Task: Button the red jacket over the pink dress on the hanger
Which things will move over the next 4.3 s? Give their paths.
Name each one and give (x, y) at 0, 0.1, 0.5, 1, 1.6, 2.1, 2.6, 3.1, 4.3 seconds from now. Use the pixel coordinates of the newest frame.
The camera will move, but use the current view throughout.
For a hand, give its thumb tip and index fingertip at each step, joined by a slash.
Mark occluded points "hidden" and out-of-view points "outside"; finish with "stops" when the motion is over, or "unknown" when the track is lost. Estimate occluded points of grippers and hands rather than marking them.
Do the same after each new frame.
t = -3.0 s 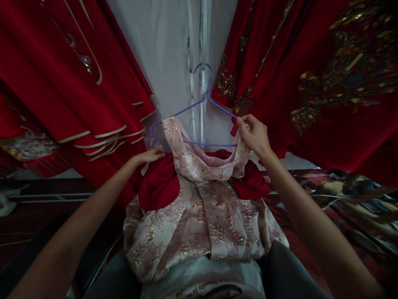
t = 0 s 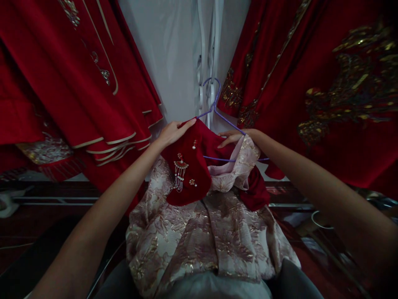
short red jacket with beaded clasps: (194, 162) (196, 158) (203, 151) (208, 148) (209, 147) (207, 149) (215, 150) (213, 160) (214, 164)
purple wire hanger: (215, 118) (216, 118) (218, 116) (220, 115) (219, 115) (217, 117) (217, 112) stops
left hand: (192, 122)/(187, 134) (196, 125)/(188, 134) (193, 132)/(188, 132) (195, 133)/(189, 131) (195, 132)/(192, 133) (191, 132)/(187, 131) (194, 134)/(188, 132) (212, 131)/(201, 113) (202, 154)/(202, 147)

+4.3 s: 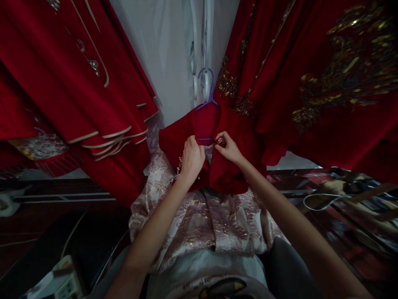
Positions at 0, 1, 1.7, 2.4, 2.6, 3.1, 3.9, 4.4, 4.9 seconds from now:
left hand: (198, 146)/(198, 138) (205, 148)/(206, 145) (209, 145)/(208, 144) (210, 145)/(212, 144) (205, 145)/(207, 143) (205, 153)/(209, 149) (183, 157)/(182, 156) (184, 157)/(185, 156) (187, 158)/(186, 156)
right hand: (216, 146)/(217, 140) (211, 145)/(209, 141) (212, 143)/(208, 134) (211, 143)/(208, 135) (213, 158)/(217, 140) (225, 170)/(223, 155) (191, 161)/(191, 157) (191, 158)/(190, 156) (191, 153)/(189, 153)

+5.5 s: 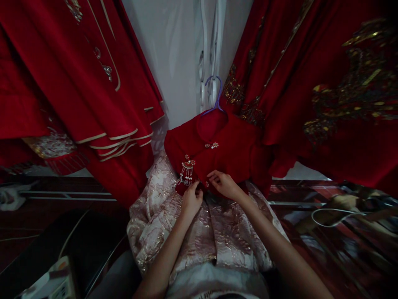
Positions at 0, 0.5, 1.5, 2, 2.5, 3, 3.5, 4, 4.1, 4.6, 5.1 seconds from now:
left hand: (200, 192)/(201, 182) (201, 192)/(203, 188) (203, 190)/(203, 181) (202, 188)/(200, 184) (199, 188)/(200, 185) (198, 190)/(196, 184) (200, 188)/(197, 187) (191, 172)/(190, 172) (191, 165)/(191, 165) (192, 162)/(192, 162) (212, 148)/(213, 145)
right hand: (211, 180)/(207, 178) (203, 191)/(206, 186) (211, 182)/(214, 181) (205, 185)/(202, 183) (204, 185)/(200, 186) (217, 171)/(214, 171) (205, 187)/(204, 183) (204, 195)/(208, 190) (208, 195)/(211, 191) (210, 192)/(213, 189) (220, 202)/(218, 197)

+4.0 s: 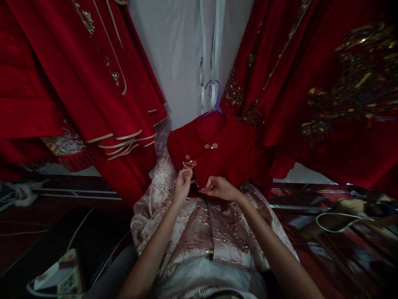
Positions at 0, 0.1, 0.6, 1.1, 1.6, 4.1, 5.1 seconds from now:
short red jacket with beaded clasps: (215, 158) (215, 158) (214, 158) (215, 159) (216, 159) (266, 189) (266, 189)
pink brocade dress: (206, 228) (206, 228) (206, 228) (206, 228) (206, 228) (207, 210) (208, 214)
purple wire hanger: (216, 109) (216, 109) (216, 109) (216, 109) (216, 109) (216, 109) (217, 121)
left hand: (192, 172)/(191, 171) (192, 165)/(192, 164) (193, 162)/(192, 162) (212, 149)/(213, 145) (216, 148)/(215, 145) (172, 135)/(174, 133) (201, 145)/(198, 147)
right hand: (204, 193)/(208, 190) (207, 194)/(211, 190) (210, 191)/(213, 188) (219, 201)/(218, 196) (221, 192)/(217, 186) (260, 131)/(260, 130) (280, 174)/(272, 172)

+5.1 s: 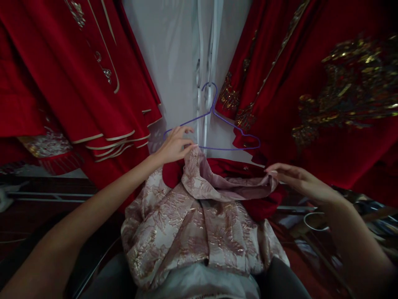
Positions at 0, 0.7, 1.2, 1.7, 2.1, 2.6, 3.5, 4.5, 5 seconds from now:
short red jacket with beaded clasps: (258, 203) (258, 203) (258, 203) (258, 203) (258, 203) (258, 203) (258, 203) (258, 203) (260, 189)
left hand: (196, 147)/(193, 149) (191, 136)/(190, 137) (191, 136)/(191, 138) (193, 138)/(192, 140) (190, 137)/(190, 139) (190, 137)/(189, 139) (158, 141)/(160, 143) (175, 133)/(177, 137) (173, 158)/(172, 157)
right hand: (272, 176)/(265, 174) (279, 151)/(275, 144) (273, 140)/(266, 135) (266, 145)/(269, 140) (273, 155)/(276, 156) (260, 132)/(258, 132) (246, 126)/(247, 132) (249, 125)/(253, 132) (249, 126)/(253, 133)

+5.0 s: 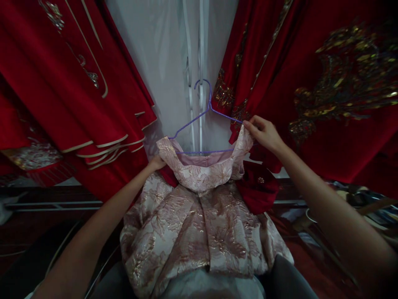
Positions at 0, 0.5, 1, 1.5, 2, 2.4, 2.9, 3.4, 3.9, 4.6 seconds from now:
short red jacket with beaded clasps: (259, 189) (202, 191) (147, 194) (149, 179) (153, 166) (166, 153) (189, 160) (191, 156) (202, 141) (206, 143)
pink brocade dress: (202, 216) (202, 221) (203, 220) (203, 218) (203, 221) (201, 221) (202, 227) stops

